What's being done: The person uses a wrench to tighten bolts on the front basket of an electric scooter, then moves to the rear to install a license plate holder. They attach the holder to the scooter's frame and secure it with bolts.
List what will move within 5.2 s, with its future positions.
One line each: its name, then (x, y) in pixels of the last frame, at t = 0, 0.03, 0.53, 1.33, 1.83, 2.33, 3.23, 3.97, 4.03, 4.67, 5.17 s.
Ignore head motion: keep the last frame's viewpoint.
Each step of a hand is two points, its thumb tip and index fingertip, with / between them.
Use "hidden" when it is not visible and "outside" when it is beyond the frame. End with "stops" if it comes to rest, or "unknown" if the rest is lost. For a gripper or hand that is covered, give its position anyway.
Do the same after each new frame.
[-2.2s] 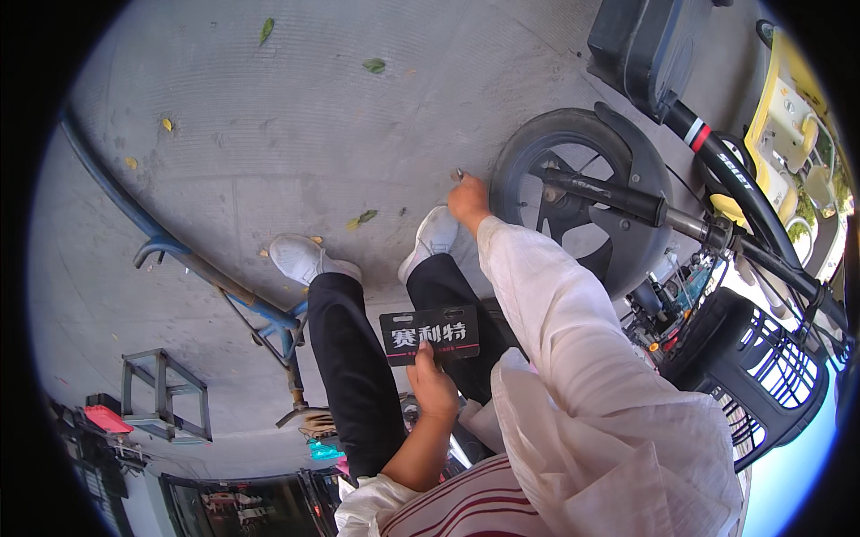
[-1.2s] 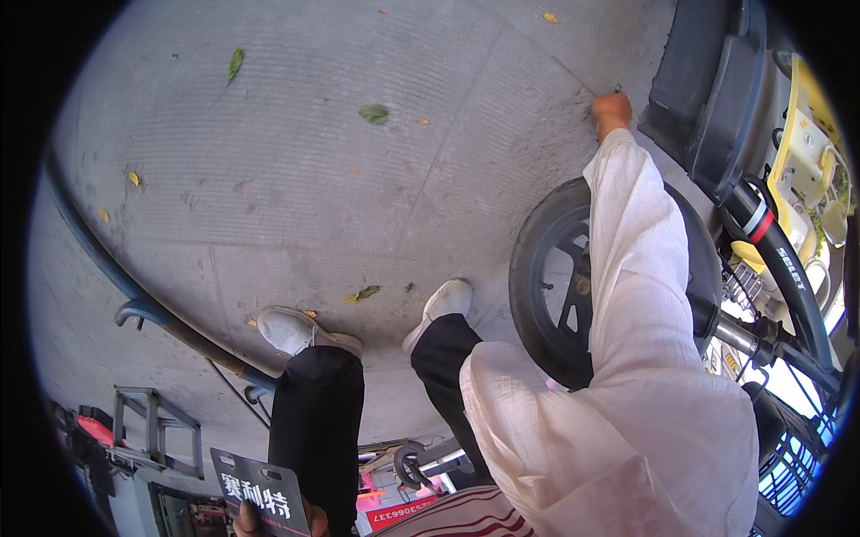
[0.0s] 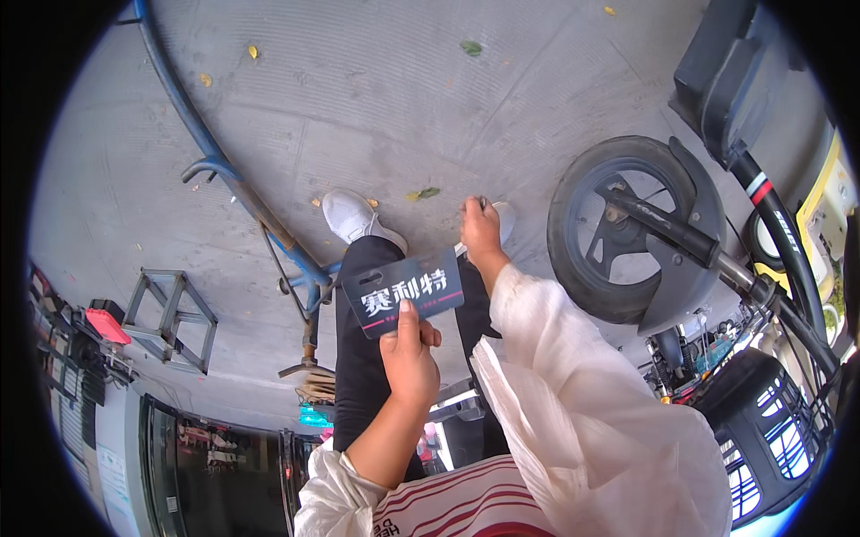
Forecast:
black plate with white Chinese lettering: (403, 291) (393, 293) outside hidden outside outside outside outside outside outside outside
small metal open-end wrench: (481, 205) (480, 212) (600, 446) hidden outside outside outside outside outside outside outside
left hand: (400, 310)/(419, 331) (395, 306)/(414, 334) outside unknown
right hand: (464, 200)/(460, 209) (465, 206)/(458, 216) (591, 451)/(581, 437) unknown

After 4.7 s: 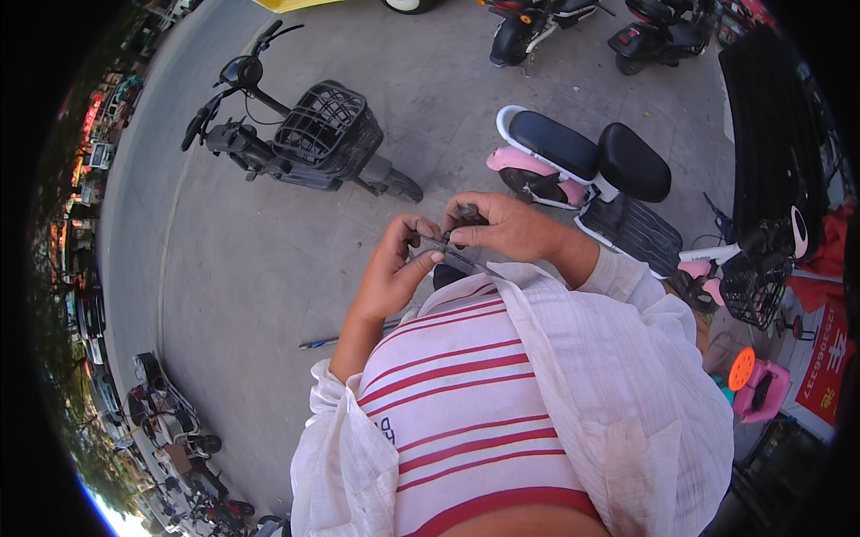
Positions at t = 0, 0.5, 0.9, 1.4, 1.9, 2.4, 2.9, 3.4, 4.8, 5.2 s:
black plate with white Chinese lettering: (457, 258) (477, 251) (478, 252) (473, 254) (472, 250) (480, 248) (474, 278) (446, 304) (420, 488) (405, 491)
small metal open-end wrench: (469, 217) (488, 211) (498, 208) (487, 214) (486, 214) (493, 211) (469, 237) (431, 274) hidden hidden
small metal bolt with nut: (445, 239) (459, 235) (469, 231) hidden hidden hidden hidden hidden hidden hidden
left hand: (441, 255)/(431, 232) (463, 249)/(455, 225) (461, 248)/(453, 228) (457, 253)/(450, 232) (460, 251)/(452, 230) (464, 248)/(459, 228) (450, 278)/(441, 260) (420, 312)/(406, 296) (421, 494)/(407, 492) (410, 502)/(405, 501)
right hand: (455, 239)/(449, 235) (471, 223)/(475, 231) (480, 231)/(472, 226) (470, 232)/(469, 236) (465, 224)/(474, 241) (473, 219)/(481, 239) (458, 244)/(477, 264) (410, 289)/(430, 300) (402, 496)/(418, 486) (403, 489)/(394, 484)

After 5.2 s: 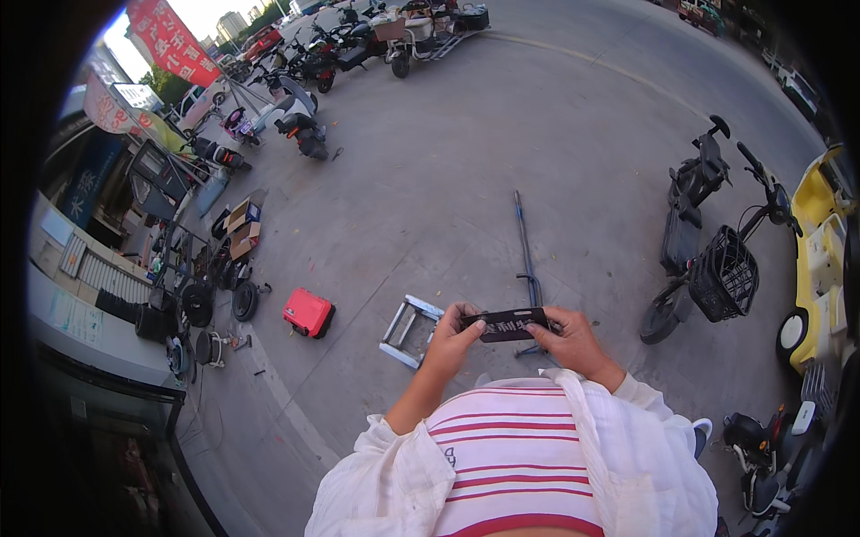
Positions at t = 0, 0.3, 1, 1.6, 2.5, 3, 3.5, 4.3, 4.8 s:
black plate with white Chinese lettering: (509, 325) (533, 336) (495, 335) (409, 349) (400, 332) (406, 323) (392, 311) (374, 321) (367, 342)
small metal open-end wrench: hidden hidden (533, 313) (441, 330) (432, 320) (428, 315) (415, 326) (396, 314) (375, 322)
small metal bolt with nut: hidden (456, 343) (447, 330) (371, 328) hidden hidden hidden hidden hidden
left hand: (482, 322)/(477, 314) (465, 345)/(464, 336) (440, 338)/(448, 322) (370, 337)/(373, 322) (392, 324)/(402, 316) (408, 325)/(404, 320) (396, 326)/(390, 324) (372, 329)/(371, 328) (359, 327)/(369, 331)
right hand: (532, 331)/(529, 318) (546, 327)/(540, 317) (510, 321)/(501, 314) (418, 338)/(413, 326) (404, 332)/(393, 315) (410, 317)/(410, 313) (402, 309)/(407, 324) (383, 317)/(387, 320) (364, 331)/(361, 323)

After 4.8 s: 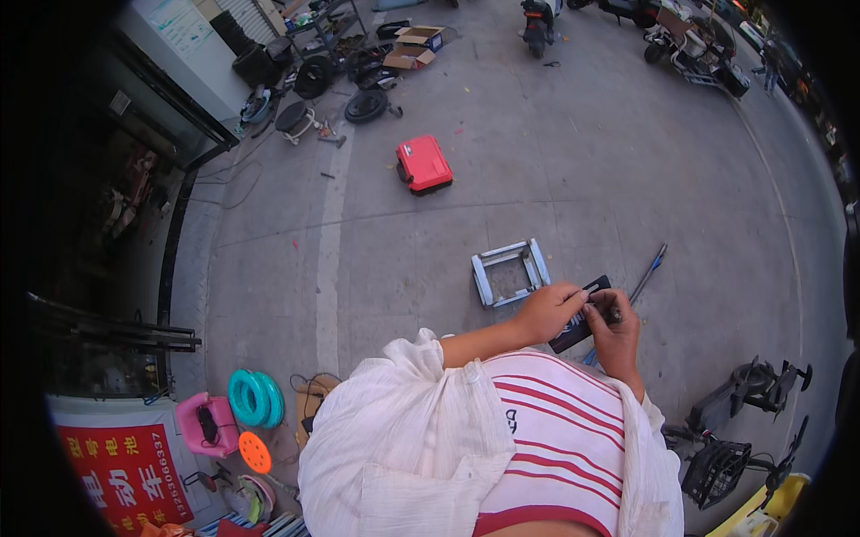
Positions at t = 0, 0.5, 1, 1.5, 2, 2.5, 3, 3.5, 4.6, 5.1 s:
black plate with white Chinese lettering: (578, 317) (571, 291) (574, 292) (580, 295) (585, 294) (580, 292) (553, 273) (556, 283) (623, 238) (678, 179)
small metal open-end wrench: (611, 314) (616, 290) (606, 293) (607, 312) (608, 311) (602, 306) (620, 305) (595, 269) (640, 218) (690, 167)
left hand: (584, 296)/(579, 303) (569, 284)/(570, 271) (569, 283)/(574, 273) (569, 284)/(576, 271) (576, 287)/(586, 274) (582, 287)/(583, 275) (542, 253)/(548, 244) (545, 266)/(558, 251) (619, 219)/(620, 203) (671, 166)/(666, 157)
right hand: (588, 308)/(595, 300) (600, 284)/(593, 278) (589, 289)/(591, 284) (594, 286)/(594, 280) (591, 289)/(592, 287) (586, 287)/(588, 287) (621, 281)/(610, 275) (580, 270)/(568, 260) (627, 207)/(621, 223) (681, 157)/(682, 174)

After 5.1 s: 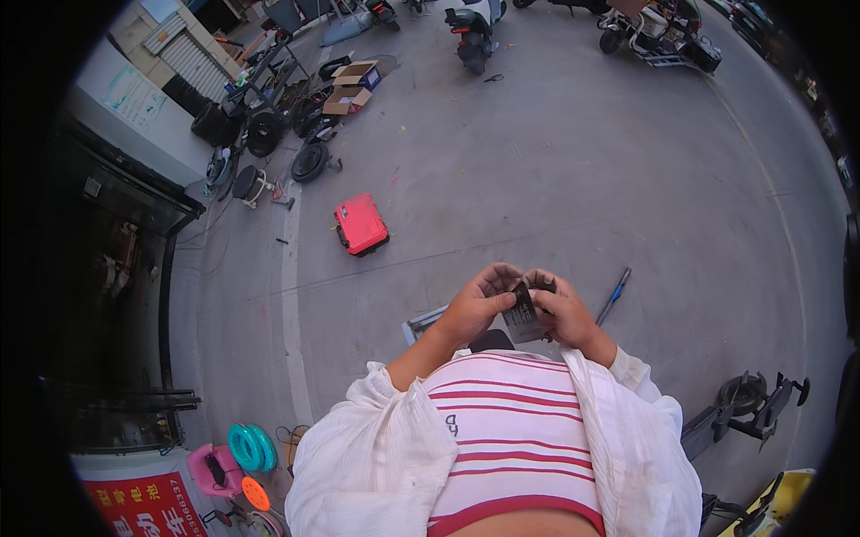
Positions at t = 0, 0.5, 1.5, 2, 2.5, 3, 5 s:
black plate with white Chinese lettering: (524, 313) (477, 179) (342, 72) (346, 97) (320, 51) hidden hidden
small metal open-end wrench: (550, 289) hidden hidden (382, 43) (419, 32) (470, 54) (791, 230)
left hand: (511, 297)/(517, 272) (464, 168)/(465, 157) (336, 71)/(336, 70) (337, 98)/(341, 95) (316, 56)/(322, 62) (430, 58)/(433, 64) (770, 173)/(768, 176)
right hand: (531, 279)/(532, 303) (472, 157)/(473, 170) (335, 61)/(341, 68) (377, 44)/(379, 49) (422, 29)/(419, 33) (478, 49)/(475, 53) (791, 227)/(787, 222)

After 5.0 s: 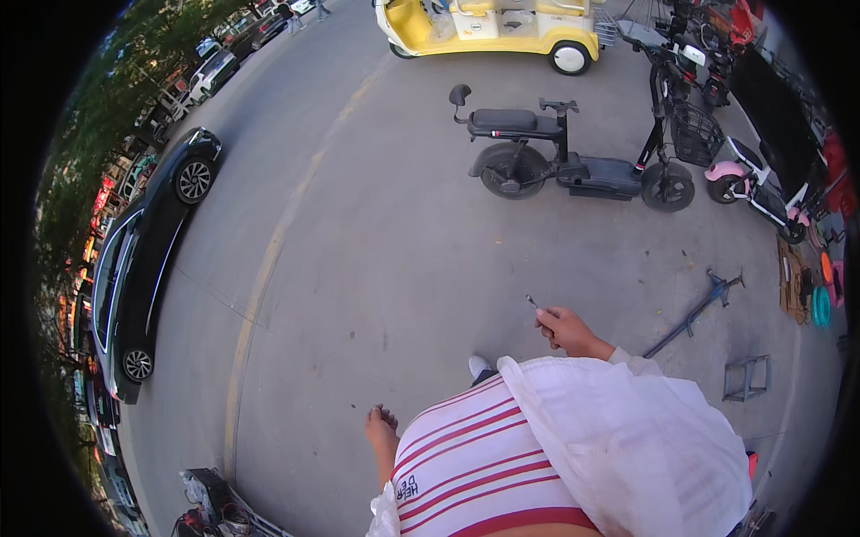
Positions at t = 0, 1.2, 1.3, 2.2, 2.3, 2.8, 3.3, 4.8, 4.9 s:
small metal open-end wrench: (540, 313) (479, 139) (473, 152) (471, 161) (471, 160) (471, 152) stops
left hand: (379, 414)/(386, 412) (419, 155)/(421, 161) (425, 158)/(427, 164) (461, 142)/(464, 144) (463, 142)/(465, 143) stops
right hand: (539, 319)/(538, 333) (479, 137)/(475, 143) (473, 150)/(469, 155) stops

